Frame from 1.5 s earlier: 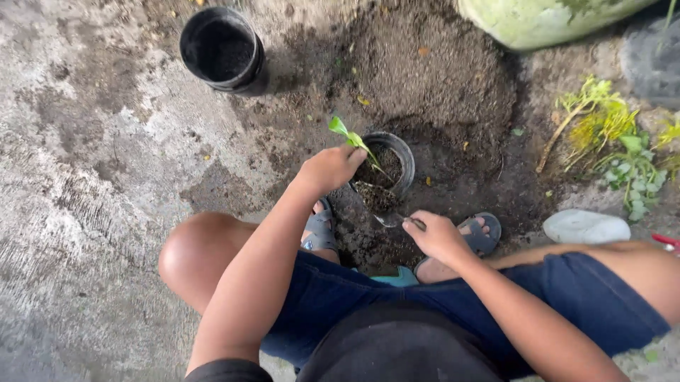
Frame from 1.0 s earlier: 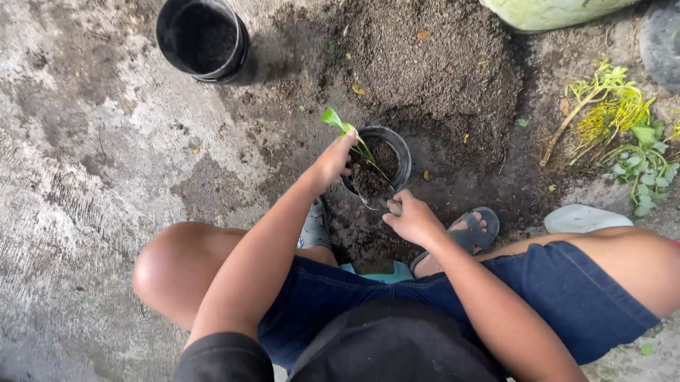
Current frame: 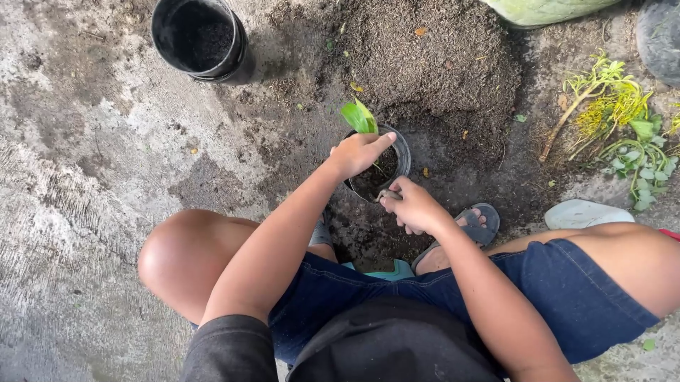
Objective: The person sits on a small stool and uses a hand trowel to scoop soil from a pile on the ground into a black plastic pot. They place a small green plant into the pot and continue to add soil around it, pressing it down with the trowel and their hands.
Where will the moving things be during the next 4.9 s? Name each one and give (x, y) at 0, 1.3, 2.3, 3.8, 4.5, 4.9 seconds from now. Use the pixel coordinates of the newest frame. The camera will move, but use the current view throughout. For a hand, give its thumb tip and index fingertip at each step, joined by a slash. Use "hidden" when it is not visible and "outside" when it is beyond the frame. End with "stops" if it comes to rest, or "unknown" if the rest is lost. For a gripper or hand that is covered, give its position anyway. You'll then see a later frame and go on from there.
metal hand trowel: (374, 196) (371, 194) (371, 193) (371, 194) (378, 198) (418, 211)
left hand: (395, 132)/(386, 139) (401, 148)/(387, 151) (403, 146)/(387, 148) (391, 143)/(388, 145) (362, 155)/(364, 150) (342, 163)/(344, 162)
right hand: (388, 202)/(394, 194) (377, 198)/(384, 195) (380, 196)/(386, 198) (386, 194)/(387, 199) (395, 199)/(395, 203) (447, 220)/(447, 214)

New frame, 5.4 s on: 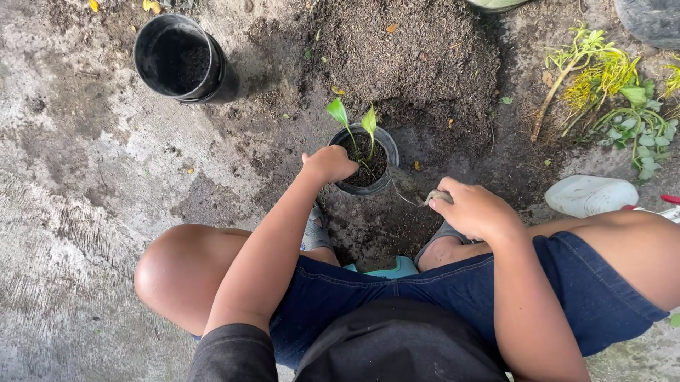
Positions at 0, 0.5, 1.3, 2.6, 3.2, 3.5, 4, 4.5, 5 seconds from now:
metal hand trowel: (414, 193) (412, 185) (408, 191) (409, 195) (452, 167) (510, 180) (475, 158) (455, 156) (440, 170)
small green leafy plant: (354, 129) (355, 131) (363, 122) (359, 123) (363, 124) (363, 124) (363, 124) (358, 114) (343, 122)
left hand: (351, 168)/(348, 172) (364, 112)/(361, 126) (353, 169)/(364, 153) (351, 167)/(362, 164) (399, 155)/(413, 146) (440, 173)/(445, 144) (438, 168)/(443, 140) (386, 152)/(385, 146) (363, 175)/(358, 169)
right hand: (439, 203)/(443, 194) (430, 198)/(434, 189) (426, 206)/(429, 198) (428, 210)/(431, 201) (460, 190)/(463, 185) (503, 195)/(504, 200) (463, 170)/(460, 175) (449, 173)/(453, 172) (449, 196)/(452, 191)

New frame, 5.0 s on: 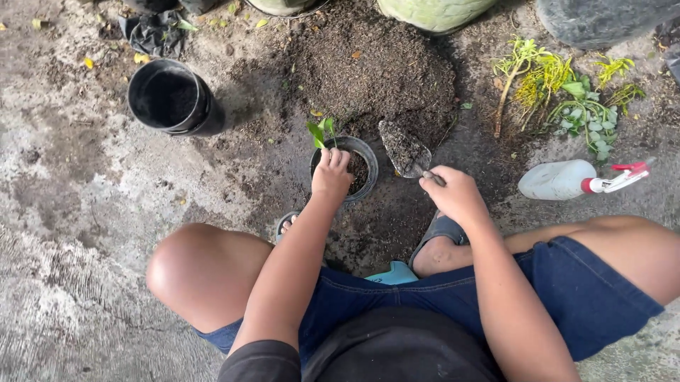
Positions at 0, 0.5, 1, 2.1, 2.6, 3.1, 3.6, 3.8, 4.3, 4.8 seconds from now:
metal hand trowel: (411, 159) (381, 191) (381, 175) (367, 164) (366, 160) (363, 163) (368, 164) (368, 168) (374, 173) (370, 197)
small green leafy plant: (322, 134) (322, 130) (324, 129) (295, 151) (295, 152) (298, 143) (299, 142) (300, 141) (307, 135) (317, 139)
left hand: (346, 181)/(341, 177) (329, 176)/(329, 169) (330, 172)/(334, 167) (330, 171)/(334, 173) (330, 171)/(336, 175) (333, 169)/(337, 174) (334, 169)/(338, 173) (335, 168)/(339, 172) (333, 166)/(338, 171) (337, 160)/(340, 164)
right hand: (422, 179)/(426, 178) (390, 211)/(395, 209) (390, 195)/(394, 191) (381, 193)/(381, 182) (379, 193)/(379, 182) (376, 183)/(373, 176) (375, 190)/(375, 182) (376, 190)/(376, 181) (383, 193)/(384, 185) (385, 212)/(388, 207)

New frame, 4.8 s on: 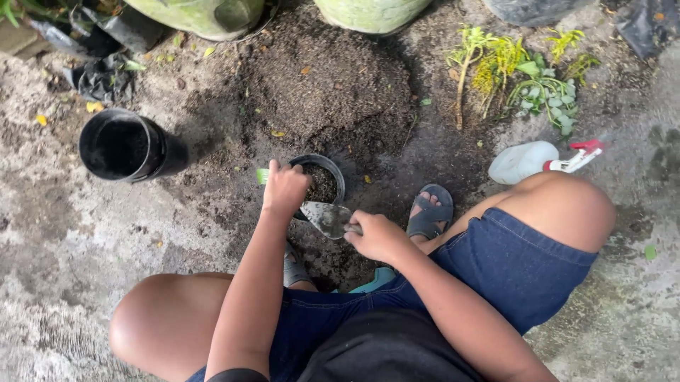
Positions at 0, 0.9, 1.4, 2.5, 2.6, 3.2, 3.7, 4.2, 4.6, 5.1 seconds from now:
metal hand trowel: (331, 221) (434, 168) (428, 150) (444, 149) (468, 144) (439, 165) (407, 156) (390, 164) (358, 187) (310, 216)
small green leafy plant: (263, 176) (362, 123) (362, 123) (362, 123) (362, 123) (362, 123) (362, 123) (337, 122) (315, 152) (315, 152)
left hand: (301, 182)/(305, 186) (384, 171)/(386, 152) (398, 158)/(401, 146) (409, 146)/(407, 140) (415, 149)/(413, 142) (391, 153)/(388, 144) (372, 152)/(372, 142) (351, 154)/(352, 157) (261, 176)/(261, 165) (218, 215)/(211, 204)
right hand: (347, 235)/(352, 226) (426, 193)/(435, 189) (422, 164)/(422, 172) (441, 172)/(438, 175) (459, 170)/(454, 172) (435, 180)/(438, 184) (399, 174)/(402, 177) (396, 181)/(397, 182) (379, 204)/(382, 203) (323, 228)/(336, 223)

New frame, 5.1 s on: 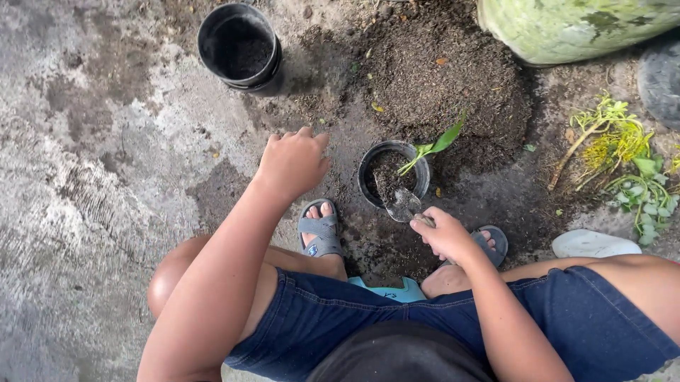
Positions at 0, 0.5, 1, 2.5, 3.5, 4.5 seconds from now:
metal hand trowel: (403, 205) (396, 212) (402, 217) (442, 193) (413, 211) (424, 210)
small green leafy plant: (430, 149) (430, 149) (446, 143) (408, 131) (408, 143) (398, 146)
left hand: (325, 163)/(321, 149) (379, 160)/(381, 154) (435, 170)/(430, 165) (411, 162)/(410, 160) (411, 168)/(402, 141) (394, 172)/(399, 156)
right hand: (416, 224)/(422, 223) (408, 214)/(406, 225) (416, 221)/(412, 230) (448, 218)/(453, 211) (425, 230)/(428, 227) (443, 234)/(443, 227)

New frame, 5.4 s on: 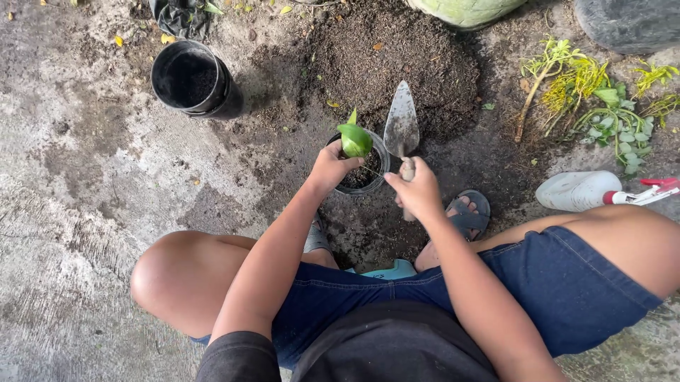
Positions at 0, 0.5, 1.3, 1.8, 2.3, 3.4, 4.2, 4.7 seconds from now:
metal hand trowel: (402, 133) (376, 118) (407, 126) (448, 128) (423, 108) (387, 121) (423, 116) (437, 122)
small green leafy plant: (356, 140) (357, 144) (348, 144) (369, 145) (373, 149) (371, 155) (352, 159) (364, 152)
left hand: (365, 158)/(359, 150) (366, 175)/(366, 152) (317, 151)/(305, 145) (338, 165)/(344, 144) (349, 157)/(353, 157) (361, 144)/(361, 144) (334, 150)/(301, 143) (335, 155)/(348, 129)
right hand: (389, 177)/(401, 172) (366, 172)/(377, 166) (405, 176)/(408, 163) (423, 167)/(434, 160) (398, 158)/(416, 149) (364, 166)/(378, 160) (393, 150)/(406, 148) (421, 155)/(432, 159)

